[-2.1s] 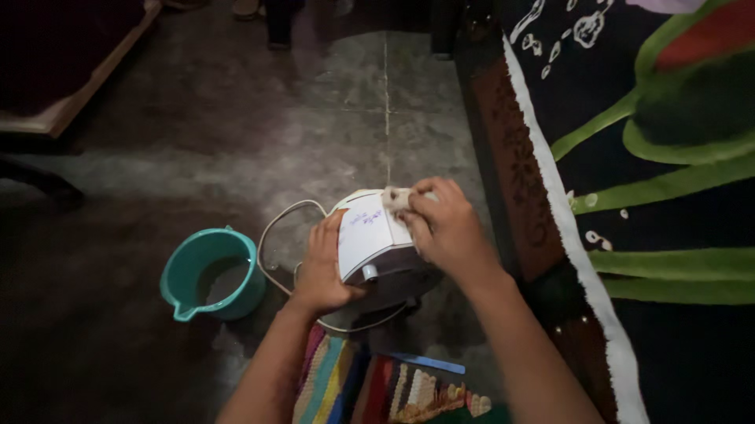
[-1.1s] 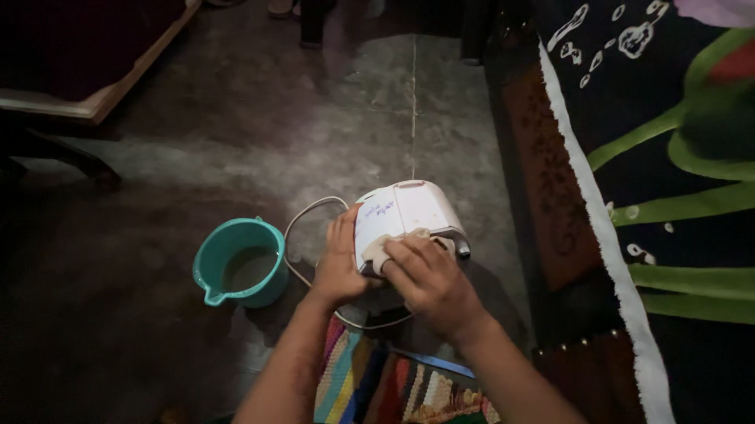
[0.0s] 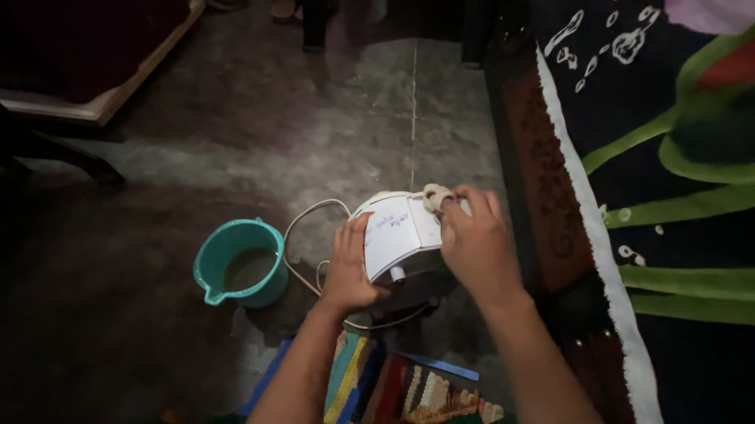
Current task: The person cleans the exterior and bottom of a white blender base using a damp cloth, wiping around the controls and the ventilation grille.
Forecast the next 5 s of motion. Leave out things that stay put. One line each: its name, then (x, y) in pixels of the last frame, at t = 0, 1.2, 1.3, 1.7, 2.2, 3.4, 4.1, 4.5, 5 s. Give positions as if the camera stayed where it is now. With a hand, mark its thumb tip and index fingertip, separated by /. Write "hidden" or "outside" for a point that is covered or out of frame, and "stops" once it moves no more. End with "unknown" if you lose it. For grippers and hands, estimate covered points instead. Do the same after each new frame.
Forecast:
white blender base: (407, 250) (402, 246) (399, 248) (387, 250) (386, 250) (389, 247) (393, 241) (386, 244) (384, 244)
beige cleaning cloth: (438, 200) (437, 214) (440, 211) (440, 240) (427, 228) (449, 221) (424, 199) (418, 189) (409, 191)
left hand: (395, 281)/(371, 213) (387, 282)/(363, 211) (383, 283)/(359, 210) (368, 287)/(341, 217) (363, 289)/(347, 214) (375, 268)/(346, 216) (393, 266)/(342, 211) (390, 267)/(342, 210) (388, 259)/(347, 211)
right hand: (445, 218)/(441, 204) (448, 224)/(445, 210) (454, 223)/(453, 209) (446, 247)/(443, 232) (436, 238)/(432, 224) (457, 218)/(457, 214) (427, 212)/(427, 194) (417, 216)/(413, 190) (404, 237)/(399, 194)

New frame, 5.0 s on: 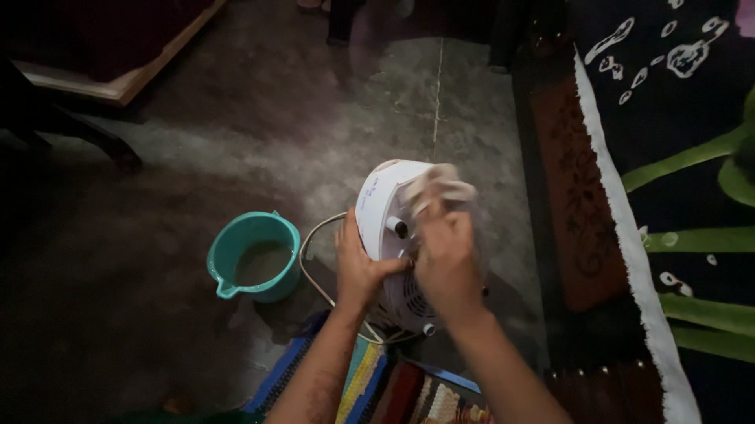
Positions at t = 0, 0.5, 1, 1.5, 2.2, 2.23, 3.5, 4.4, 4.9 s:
white blender base: (407, 241) (408, 241) (415, 241) (418, 241) (423, 239) (422, 240) (424, 225) (425, 223) (419, 233)
beige cleaning cloth: (438, 188) (427, 190) (459, 174) (455, 180) (470, 177) (470, 178) (442, 227) (408, 252) (464, 221)
left hand: (411, 258)/(370, 204) (415, 255)/(374, 201) (416, 259)/(373, 204) (423, 260)/(375, 202) (427, 258)/(380, 199) (427, 259)/(380, 199) (409, 276)/(353, 198) (396, 267)/(353, 193) (409, 281)/(348, 199)
right hand: (428, 236)/(427, 190) (423, 237)/(412, 207) (456, 214)/(449, 174) (448, 226)/(439, 181) (464, 219)/(455, 188) (460, 221)/(451, 190) (430, 279)/(421, 241) (417, 290)/(396, 267) (454, 253)/(450, 225)

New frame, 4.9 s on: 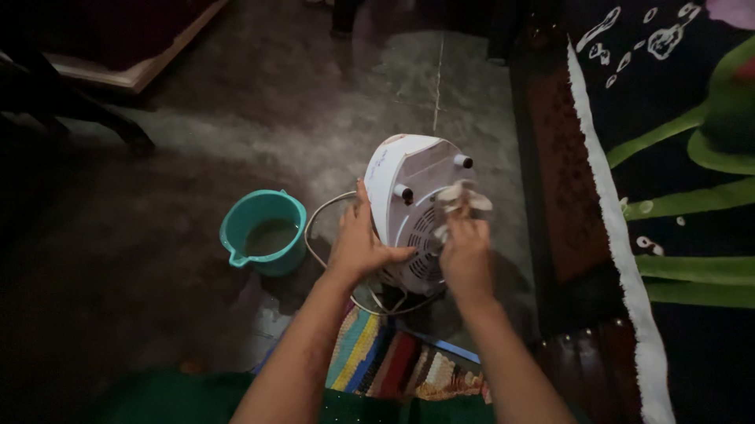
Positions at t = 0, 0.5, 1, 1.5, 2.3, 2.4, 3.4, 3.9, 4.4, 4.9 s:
white blender base: (419, 212) (420, 212) (418, 210) (419, 211) (422, 215) (423, 217) (419, 195) stops
beige cleaning cloth: (460, 200) (475, 189) (472, 184) (481, 195) (491, 221) (487, 225) (417, 253) (408, 261) (413, 264) (401, 223)
left hand: (410, 256)/(353, 181) (414, 256)/(356, 179) (414, 254)/(354, 179) (414, 254)/(354, 179) (414, 259)/(355, 183) (413, 259)/(355, 185) (396, 190)/(373, 179) (393, 193)/(370, 180) (394, 196)/(371, 177) (397, 198)/(371, 175)
right hand: (451, 230)/(447, 204) (464, 223)/(463, 194) (457, 225)/(459, 195) (465, 224)/(473, 195) (474, 239)/(488, 218) (471, 244)/(484, 232) (441, 288)/(423, 269) (438, 290)/(418, 275) (444, 284)/(419, 277) (421, 259)/(400, 237)

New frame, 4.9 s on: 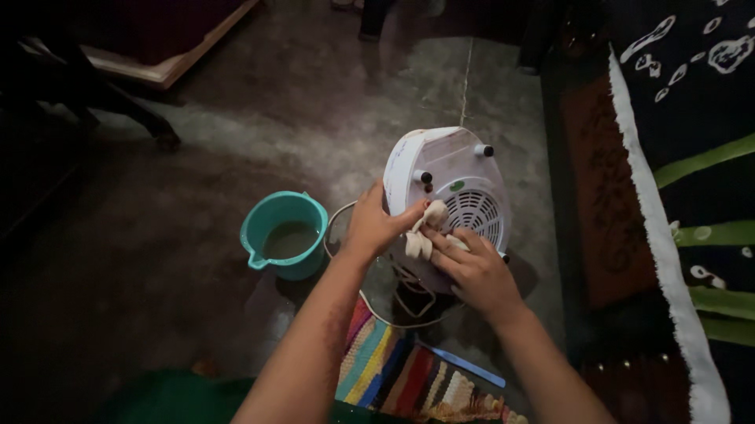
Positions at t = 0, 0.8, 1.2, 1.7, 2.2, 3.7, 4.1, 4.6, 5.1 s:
beige cleaning cloth: (426, 231) (427, 230) (434, 271) (437, 273) (420, 237) (408, 246) (445, 239) (411, 255) (417, 248)
right hand: (445, 269)/(425, 245) (446, 267)/(427, 245) (463, 300)/(437, 287) (466, 300)/(441, 289) (443, 267)/(426, 251) (432, 266)/(419, 253) (469, 269)/(457, 245) (423, 285)/(412, 265) (430, 260)/(426, 241)

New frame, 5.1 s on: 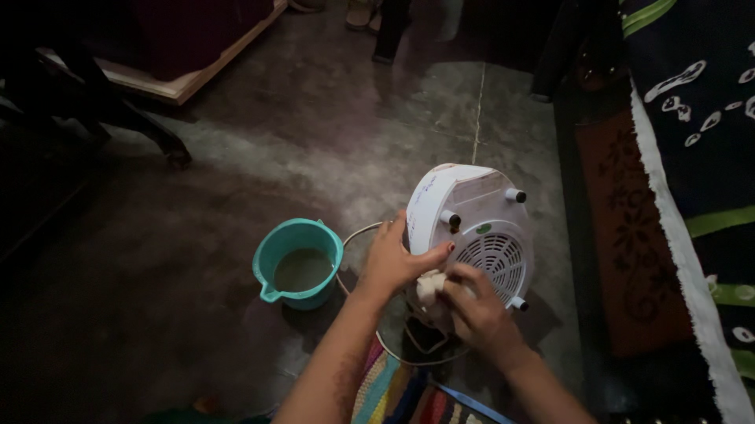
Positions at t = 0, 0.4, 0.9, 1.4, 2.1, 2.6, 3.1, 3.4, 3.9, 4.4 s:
white blender base: (471, 239) (471, 240) (469, 240) (467, 239) (470, 241) (471, 242) (464, 239) (467, 241) (466, 247) (454, 234)
beige cleaning cloth: (432, 289) (430, 308) (441, 282) (450, 279) (425, 318) (420, 322) (422, 330) (425, 308) (472, 313) (440, 298)
left hand: (449, 250)/(415, 212) (451, 251)/(415, 211) (449, 252)/(411, 210) (448, 250)/(410, 210) (448, 253)/(414, 212) (445, 251)/(415, 211) (441, 244)/(415, 211) (444, 250)/(413, 210) (442, 249)/(414, 209) (425, 234)/(399, 204)
right hand: (445, 301)/(442, 283) (454, 328)/(442, 312) (471, 300)/(458, 277) (466, 295)/(460, 273) (450, 336)/(429, 313) (447, 338)/(432, 318) (458, 349)/(432, 329) (460, 328)/(439, 304) (490, 323)/(483, 308) (461, 315)/(454, 297)

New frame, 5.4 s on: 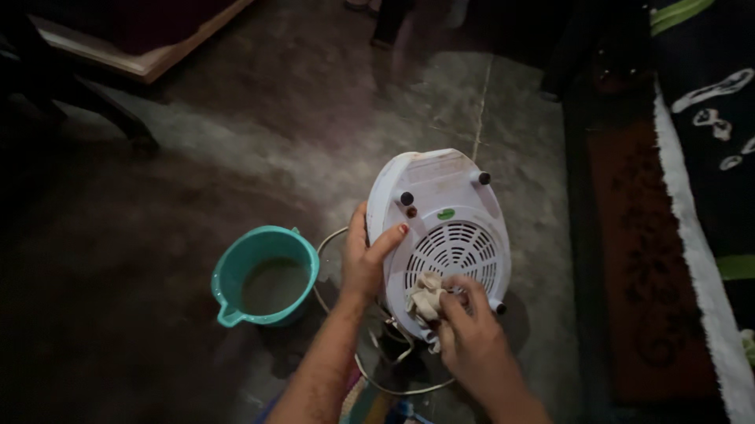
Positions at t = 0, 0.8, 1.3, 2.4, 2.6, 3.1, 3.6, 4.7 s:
beige cleaning cloth: (427, 300) (485, 269) (488, 272) (448, 324) (464, 314) (443, 329) (512, 340) (511, 338)
right hand: (445, 328)/(442, 301) (503, 284)/(500, 262) (497, 293)/(491, 271) (464, 334)/(457, 314) (472, 334)/(470, 314) (455, 354)/(457, 329) (517, 343)/(523, 334) (508, 307)/(507, 285)

